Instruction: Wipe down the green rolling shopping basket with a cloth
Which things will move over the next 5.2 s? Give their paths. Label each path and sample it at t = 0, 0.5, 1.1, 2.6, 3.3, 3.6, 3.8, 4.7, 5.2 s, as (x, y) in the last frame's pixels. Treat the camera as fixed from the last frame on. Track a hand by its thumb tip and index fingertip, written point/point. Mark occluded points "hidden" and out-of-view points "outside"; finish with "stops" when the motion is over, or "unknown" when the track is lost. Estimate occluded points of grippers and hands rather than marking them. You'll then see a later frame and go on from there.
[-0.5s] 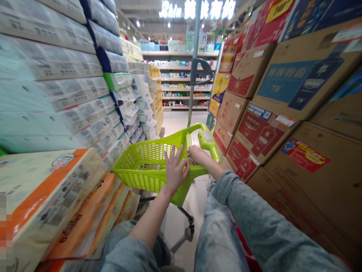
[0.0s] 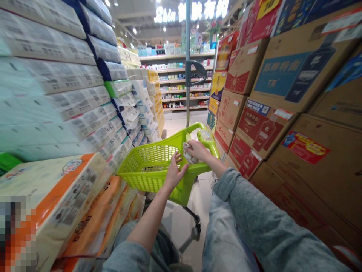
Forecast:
white cleaning cloth: (189, 153) (180, 163) (186, 170) (182, 172) (194, 174) (175, 172) (175, 172) (176, 173) (166, 176)
left hand: (187, 165)/(179, 153) (182, 164)/(183, 156) (187, 172)/(189, 161) (182, 178)/(181, 165) (190, 176)/(195, 165) (175, 175)/(177, 168) (175, 174)/(177, 168) (174, 176)/(178, 170) (168, 179)/(169, 169)
right hand: (186, 149)/(187, 150) (201, 141)/(201, 139) (205, 143)/(205, 138) stops

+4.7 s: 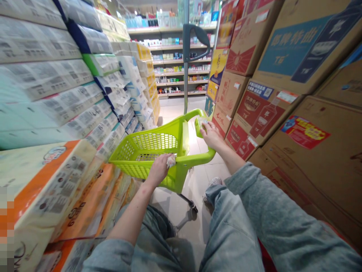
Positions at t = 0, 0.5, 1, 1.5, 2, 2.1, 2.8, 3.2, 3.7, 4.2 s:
white cleaning cloth: (171, 160) (160, 163) (189, 161) (190, 163) (205, 159) (205, 158) (205, 155) (203, 149) (198, 148) (189, 157)
left hand: (168, 163)/(173, 156) (162, 166)/(163, 156) (199, 171)/(194, 154) (196, 174)/(199, 163) (206, 157)/(203, 144) (206, 156)/(202, 144) (205, 153)/(201, 151) (203, 146)/(197, 148) (198, 142)/(194, 146) (187, 153)/(187, 146)
right hand: (201, 129)/(202, 123) (201, 129)/(202, 124) (201, 130)/(202, 124) (201, 129)/(202, 124) (201, 129)/(202, 123) (201, 129)/(202, 123) (201, 127)/(201, 121) (201, 127)/(202, 121) (196, 131)/(196, 120) (192, 133)/(190, 133)

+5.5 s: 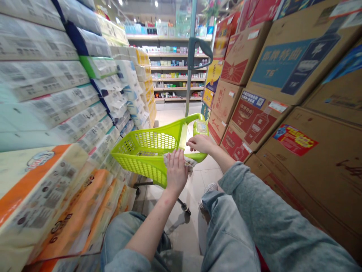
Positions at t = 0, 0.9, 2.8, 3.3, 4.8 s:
white cleaning cloth: (184, 162) (172, 161) (172, 176) (166, 158) (155, 158)
left hand: (187, 164)/(185, 150) (177, 164)/(174, 152) (171, 178)/(165, 166) (165, 161)/(168, 149) (157, 157)/(160, 152)

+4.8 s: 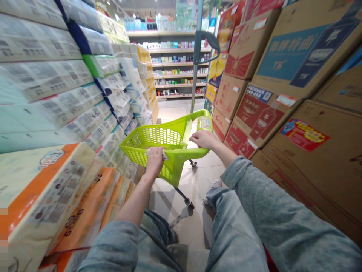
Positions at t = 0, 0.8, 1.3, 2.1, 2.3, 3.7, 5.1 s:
green shopping cart: (168, 144) (170, 145) (172, 145) (175, 148) stops
white cleaning cloth: (160, 155) (175, 157) (181, 155) (165, 159) (179, 160) (192, 178) (167, 155)
left hand: (162, 154)/(165, 150) (174, 157)/(178, 151) (180, 155)/(182, 148) (166, 161)/(169, 155) (176, 161)/(180, 154) (188, 182)/(189, 172) (171, 158)/(172, 145)
right hand: (191, 138)/(192, 142) (196, 146)/(197, 146) (193, 143)/(197, 141) (201, 143)/(206, 144) (202, 143)/(206, 144) (201, 145)/(205, 145) (198, 146)/(203, 147)

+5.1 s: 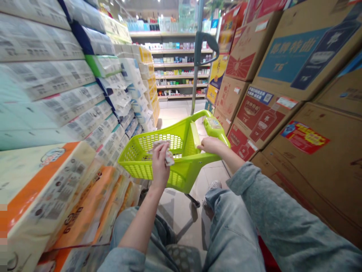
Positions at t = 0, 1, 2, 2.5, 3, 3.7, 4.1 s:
white cleaning cloth: (166, 155) (162, 165) (157, 165) (169, 165) (172, 174) (163, 176) (173, 176)
left hand: (170, 158)/(171, 146) (167, 165)/(170, 158) (162, 166)/(164, 161) (172, 170)/(177, 157) (174, 181)/(178, 170) (162, 177)/(160, 176) (169, 175)/(168, 173)
right hand: (198, 147)/(202, 147) (202, 145)/(206, 148) (204, 142)/(209, 143) (203, 142)/(208, 143) (203, 143)/(208, 144) (200, 143)/(205, 144) (181, 161)/(184, 159)

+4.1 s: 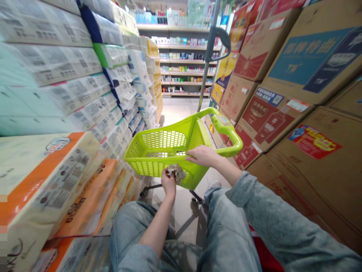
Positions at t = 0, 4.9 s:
white cleaning cloth: (176, 173) (165, 170)
left hand: (172, 171)/(171, 169) (165, 166)/(160, 168)

